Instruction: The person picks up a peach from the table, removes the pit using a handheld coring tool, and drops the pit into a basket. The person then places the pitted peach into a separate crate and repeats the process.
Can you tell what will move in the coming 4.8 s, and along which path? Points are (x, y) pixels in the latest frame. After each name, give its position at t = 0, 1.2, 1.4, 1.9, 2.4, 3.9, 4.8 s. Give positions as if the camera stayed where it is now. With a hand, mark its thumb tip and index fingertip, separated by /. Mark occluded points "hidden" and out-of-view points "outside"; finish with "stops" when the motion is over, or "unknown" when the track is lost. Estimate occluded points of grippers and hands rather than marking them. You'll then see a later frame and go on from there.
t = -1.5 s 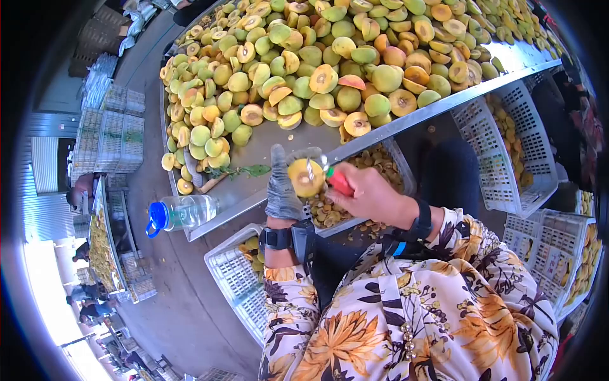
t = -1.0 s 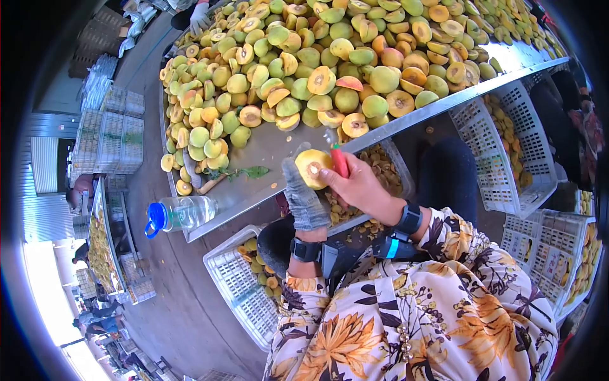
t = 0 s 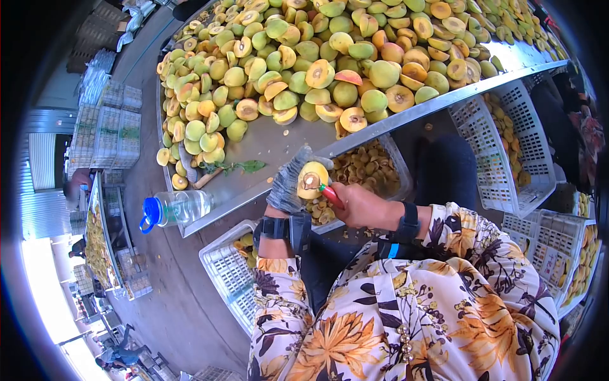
red-handled coring tool: (330, 194) (338, 169) (333, 178) (339, 182) (341, 184) (329, 194) (328, 201)
left hand: (302, 148)/(324, 162) (284, 163)/(303, 153) (271, 167)/(293, 159) (282, 162)/(304, 155) (288, 161)/(311, 150) (293, 151)/(313, 153) (297, 156)/(313, 157)
right hand: (333, 210)/(333, 198) (321, 179)/(328, 178) (326, 193)/(330, 171) (336, 197)/(341, 181) (342, 199)/(346, 185) (334, 220)/(329, 215) (329, 223)/(325, 219)

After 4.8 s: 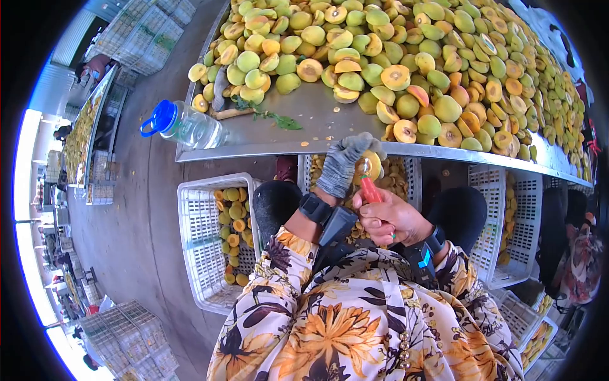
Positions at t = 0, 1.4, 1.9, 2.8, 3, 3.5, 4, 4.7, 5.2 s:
red-handled coring tool: (370, 190) (382, 196) (417, 175) (383, 181) (386, 184) (376, 196) (372, 196) (364, 187) (359, 192)
yellow peach half: (346, 94) (346, 94) (350, 100) (369, 156) (379, 159) (369, 175) (366, 172) (365, 161) (354, 168)
left hand: (362, 134)/(371, 144) (293, 115)/(281, 96) (355, 104)/(347, 92) (353, 136)/(362, 133) (371, 146)/(373, 137) (370, 144)/(379, 156) (368, 134)/(375, 156) (362, 131)/(367, 142) (355, 140)/(362, 153)
right hand: (362, 211)/(358, 206) (382, 206)/(388, 198) (407, 185)/(414, 168) (372, 193)/(384, 182) (375, 195)/(387, 188) (374, 207)/(376, 198) (368, 211)/(368, 200) (355, 204)/(357, 201) (353, 217)/(350, 211)

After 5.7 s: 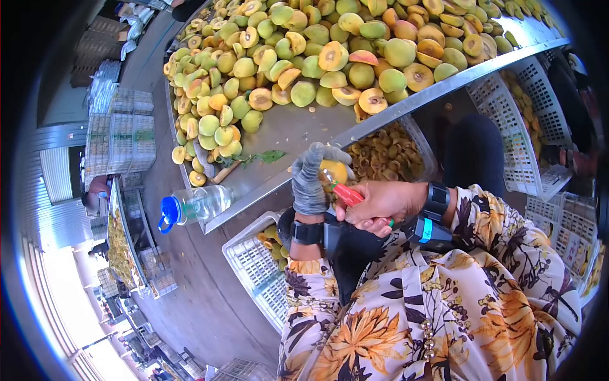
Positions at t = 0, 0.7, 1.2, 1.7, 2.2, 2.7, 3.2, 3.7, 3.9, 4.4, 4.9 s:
red-handled coring tool: (346, 194) (371, 194) (401, 187) (404, 180) (365, 144) (368, 164) (375, 177) (371, 170) (377, 171) (377, 175) (369, 174)
green-skinned peach half: (303, 92) (303, 92) (303, 88) (302, 109) (341, 161) (333, 158) (354, 159) (353, 152) (361, 149) (363, 153) (345, 163)
left hand: (309, 148)/(331, 154) (245, 199)/(232, 193) (309, 100)/(294, 80) (310, 116)/(291, 98) (323, 135)/(351, 153) (297, 148)/(322, 137) (328, 136)/(347, 134) (323, 133)/(349, 130) (333, 139)/(350, 129) (332, 142)/(350, 128) (330, 136)/(351, 139)
right hand: (351, 224)/(347, 222) (382, 199)/(377, 191) (409, 198)/(409, 190) (408, 195)/(405, 183) (351, 171)/(353, 139) (364, 176)/(371, 161) (378, 192)/(380, 183) (370, 185)/(373, 172) (374, 185)/(377, 172) (378, 189)/(378, 176) (371, 186)/(374, 180)

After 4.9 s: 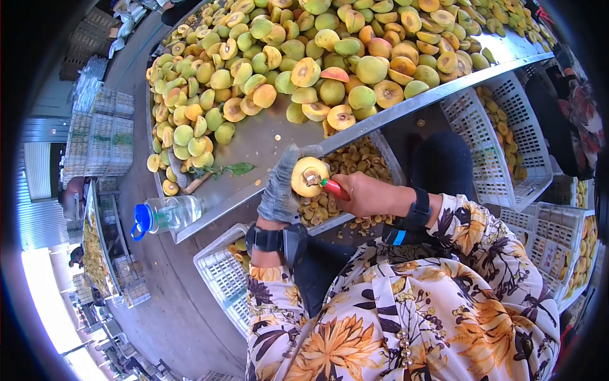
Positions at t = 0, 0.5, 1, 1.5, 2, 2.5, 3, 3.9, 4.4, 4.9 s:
red-handled coring tool: (333, 189) (336, 198) (326, 198) (318, 203) (320, 203) (317, 209) (307, 207) (354, 192) (349, 184) (345, 204)
green-skinned peach half: (309, 177) (321, 175) (303, 183) (306, 180) (300, 188) (305, 185) (295, 187) hidden hidden hidden
orange peach half: (316, 110) (316, 110) (316, 110) (316, 110) (316, 110) (316, 110) (316, 110) (313, 109) (279, 182) (325, 209)
peach pit: hidden hidden hidden hidden hidden hidden (285, 189) (335, 182) (328, 162) (330, 173)
left hand: (295, 151)/(316, 155) (300, 154)/(312, 156) (280, 150)/(316, 157) (293, 159)/(304, 160) (276, 163)/(303, 164) (285, 167)/(294, 162) (275, 166)/(295, 166) (321, 107)/(300, 99) (266, 176)/(279, 168) (323, 193)/(324, 185)
right hand: (335, 200)/(338, 194) (339, 217)/(339, 210) (329, 217)/(327, 210) (322, 220)/(319, 216) (325, 226)/(322, 223) (318, 237)/(315, 233) (311, 234)/(303, 231) (357, 202)/(358, 192) (342, 202)/(339, 196) (341, 221)/(336, 226)

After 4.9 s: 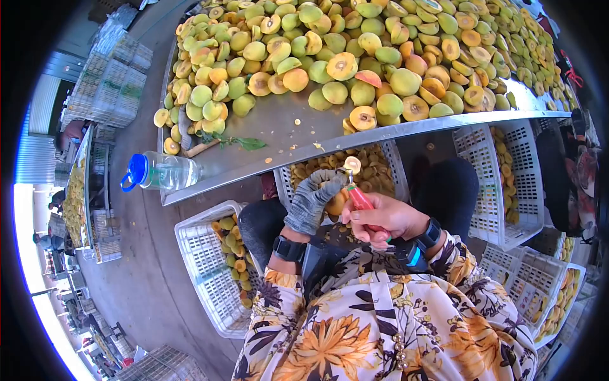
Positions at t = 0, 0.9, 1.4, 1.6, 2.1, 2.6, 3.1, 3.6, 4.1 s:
red-handled coring tool: (360, 199) (357, 178) (356, 174) (351, 177) (345, 197) (349, 197) (343, 203) stops
orange peach half: (334, 202) (331, 179) (330, 189) (326, 188) (327, 183) (335, 175) (327, 184) (334, 179) (332, 180)
left hand: (338, 184)/(340, 178) (312, 165)/(328, 155) (304, 171)/(329, 167) (298, 169)/(318, 164) (296, 166)/(308, 160) (312, 161)/(327, 155) (323, 153)/(337, 166) (328, 159)/(331, 158) (328, 161)/(329, 159)
right hand: (353, 215)/(346, 220) (341, 188)/(347, 191) (337, 189)/(346, 180) (338, 187)/(346, 183) (340, 210)/(347, 199) (346, 209)/(353, 200) (344, 217)/(345, 208) (344, 223)/(341, 219) (341, 226)/(338, 222)

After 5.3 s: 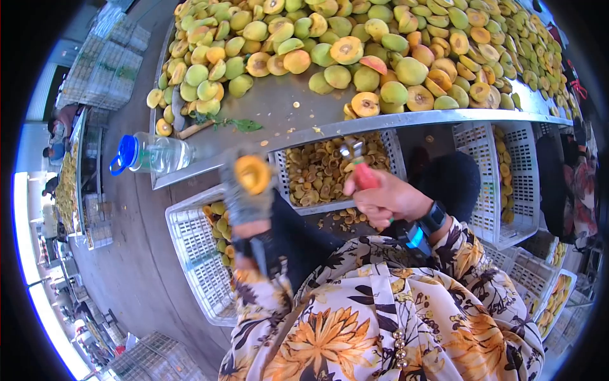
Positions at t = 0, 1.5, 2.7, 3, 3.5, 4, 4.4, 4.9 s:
red-handled coring tool: (364, 175) (381, 139) (340, 194) (337, 189) (336, 194) (337, 197) (330, 201) (353, 187)
yellow peach half: (365, 105) (347, 139) (331, 170) (325, 164) (329, 167) (329, 171) (322, 174) (219, 193)
left hand: (245, 160)/(255, 150) (319, 122)/(342, 115) (327, 139)/(341, 151) (309, 139)/(324, 139) (317, 139)/(326, 140) (327, 143)/(338, 154) (311, 137)/(332, 157) (198, 179)/(204, 170)
right hand: (361, 203)/(354, 196) (361, 145)/(358, 137) (342, 209)/(342, 196) (335, 204)/(336, 190) (336, 208)/(338, 194) (338, 225)/(330, 218) (328, 230)/(322, 222) (354, 201)/(359, 189)

